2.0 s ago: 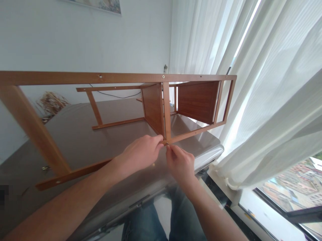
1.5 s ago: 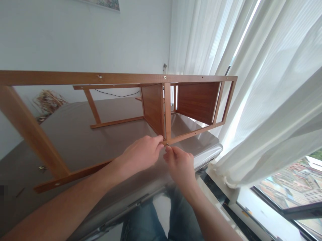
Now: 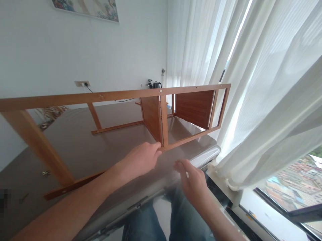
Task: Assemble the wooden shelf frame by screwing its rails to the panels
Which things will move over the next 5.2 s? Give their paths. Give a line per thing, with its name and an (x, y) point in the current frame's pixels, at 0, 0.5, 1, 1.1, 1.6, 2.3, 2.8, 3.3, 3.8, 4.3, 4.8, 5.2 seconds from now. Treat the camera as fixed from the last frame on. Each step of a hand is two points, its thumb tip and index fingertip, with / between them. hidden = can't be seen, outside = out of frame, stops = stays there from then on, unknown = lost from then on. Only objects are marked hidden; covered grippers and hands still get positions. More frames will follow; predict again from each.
wooden shelf frame: (152, 116) (153, 122) (154, 125) (154, 126) (154, 129) (153, 124) (149, 120) (147, 121) stops
small metal hex key: hidden hidden hidden hidden hidden hidden (170, 123) (167, 122) (164, 122) stops
left hand: (159, 151)/(157, 155) (160, 156)/(157, 162) unknown
right hand: (180, 164)/(176, 166) (226, 153)/(221, 153) (226, 125)/(227, 119) (232, 127)/(229, 121) (211, 155)/(207, 149) (190, 153)/(188, 157) (176, 128)/(174, 130) (172, 128)/(171, 137) (168, 126)/(170, 134) (166, 127)/(168, 134) stops

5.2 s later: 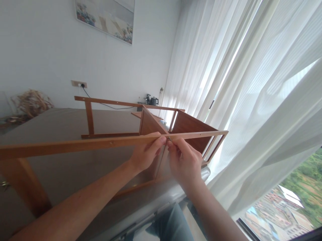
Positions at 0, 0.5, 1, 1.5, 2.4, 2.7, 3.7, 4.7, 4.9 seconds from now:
small metal hex key: (169, 139) (175, 140) (171, 139) (170, 137) (171, 139) (171, 139) (170, 139) (171, 139) (174, 146)
right hand: (172, 144)/(170, 152) (175, 145)/(173, 148) (180, 145)/(174, 142) (178, 144)/(173, 139) (175, 145)/(174, 144) (175, 144)/(175, 143) (175, 143)/(179, 154) (175, 145)/(173, 147) (179, 153)/(174, 152)

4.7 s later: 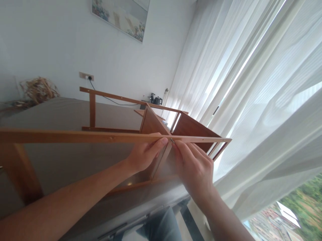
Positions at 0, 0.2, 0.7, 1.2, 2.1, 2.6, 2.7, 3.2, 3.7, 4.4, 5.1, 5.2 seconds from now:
wooden shelf frame: (152, 134) (152, 134) (152, 142) (152, 135) (153, 126) (152, 126) (152, 125) (153, 126) stops
small metal hex key: (173, 141) (175, 148) (184, 189) (165, 190) (159, 169) (158, 168) (158, 170) (159, 167) (159, 168) (160, 166) (161, 167) (161, 169)
left hand: (165, 138)/(158, 153) (165, 139)/(158, 152) (149, 186)/(143, 175) (149, 178)/(144, 178) (151, 167)/(144, 170) (151, 167)/(143, 169) (151, 166)/(143, 169) (152, 167)/(144, 171) (153, 166)/(147, 171) (153, 162)/(146, 168) (152, 164)/(147, 171) (153, 166)/(147, 173)
right hand: (177, 147)/(173, 149) (179, 157)/(175, 154) (186, 195)/(183, 194) (171, 197)/(165, 191) (165, 175)/(160, 174) (167, 174)/(160, 175) (166, 175)/(161, 176) (169, 173)/(161, 173) (168, 172)/(161, 174) (163, 171)/(161, 174) (165, 172)/(168, 182) (165, 173)/(167, 183)

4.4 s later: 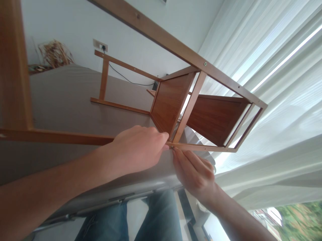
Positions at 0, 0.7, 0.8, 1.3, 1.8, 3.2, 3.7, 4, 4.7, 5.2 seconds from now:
wooden shelf frame: (170, 104) (170, 105) (170, 106) (169, 107) (167, 111) (165, 116) (162, 123) (162, 123) (166, 118) (165, 114)
small metal hex key: (173, 149) (173, 150) (173, 151) (170, 159) (167, 160) (169, 173) (176, 158) (181, 148) (194, 124) (193, 122)
left hand: (166, 143)/(156, 148) (164, 145)/(157, 151) (164, 147)/(157, 153) (163, 153)/(154, 162) (163, 156)/(153, 163) (161, 158)/(153, 164) (150, 161)/(147, 167) (158, 158)/(153, 156) (185, 114)/(170, 136) (183, 114)/(169, 135)
right hand: (176, 155)/(173, 157) (178, 155)/(179, 167) (178, 157)/(178, 167) (176, 164)/(173, 175) (173, 165)/(170, 179) (173, 180)/(166, 182) (195, 200)/(188, 190) (220, 180)/(212, 173) (199, 134)/(191, 136) (212, 130)/(200, 132)

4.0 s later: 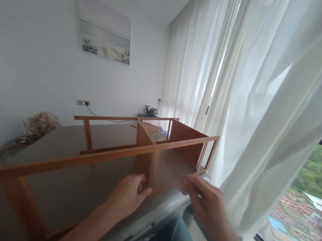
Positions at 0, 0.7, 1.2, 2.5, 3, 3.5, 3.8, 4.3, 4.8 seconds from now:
wooden shelf frame: (146, 154) (145, 150) (143, 147) stops
small metal hex key: (159, 170) (160, 149) (158, 148) (154, 149) (159, 149) (163, 149) (160, 150) stops
left hand: (148, 186)/(145, 187) (149, 146)/(146, 164) (149, 146)/(146, 163) (147, 146)/(144, 164) (147, 147)/(140, 165) (147, 146)/(142, 164) stops
right hand: (187, 183)/(182, 180) (164, 155)/(161, 159) (169, 150)/(165, 154) (158, 148)/(164, 154) unknown

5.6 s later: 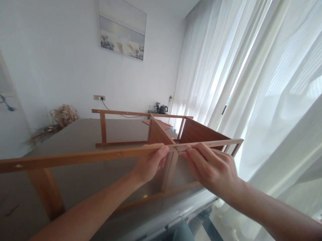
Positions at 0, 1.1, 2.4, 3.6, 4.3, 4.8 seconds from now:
wooden shelf frame: (159, 145) (159, 146) (159, 146) (158, 154) (165, 141) (166, 139)
small metal hex key: (181, 151) (181, 152) (181, 153) (190, 215) (176, 185) (175, 181)
left hand: (167, 145)/(162, 164) (167, 145)/(162, 164) (166, 145)/(162, 165) (157, 199)/(152, 202) (165, 182)/(160, 190) (166, 181)/(161, 189)
right hand: (185, 152)/(189, 155) (185, 153)/(188, 155) (185, 153)/(189, 157) (194, 221)/(191, 220) (182, 191)/(175, 189) (183, 187)/(176, 185)

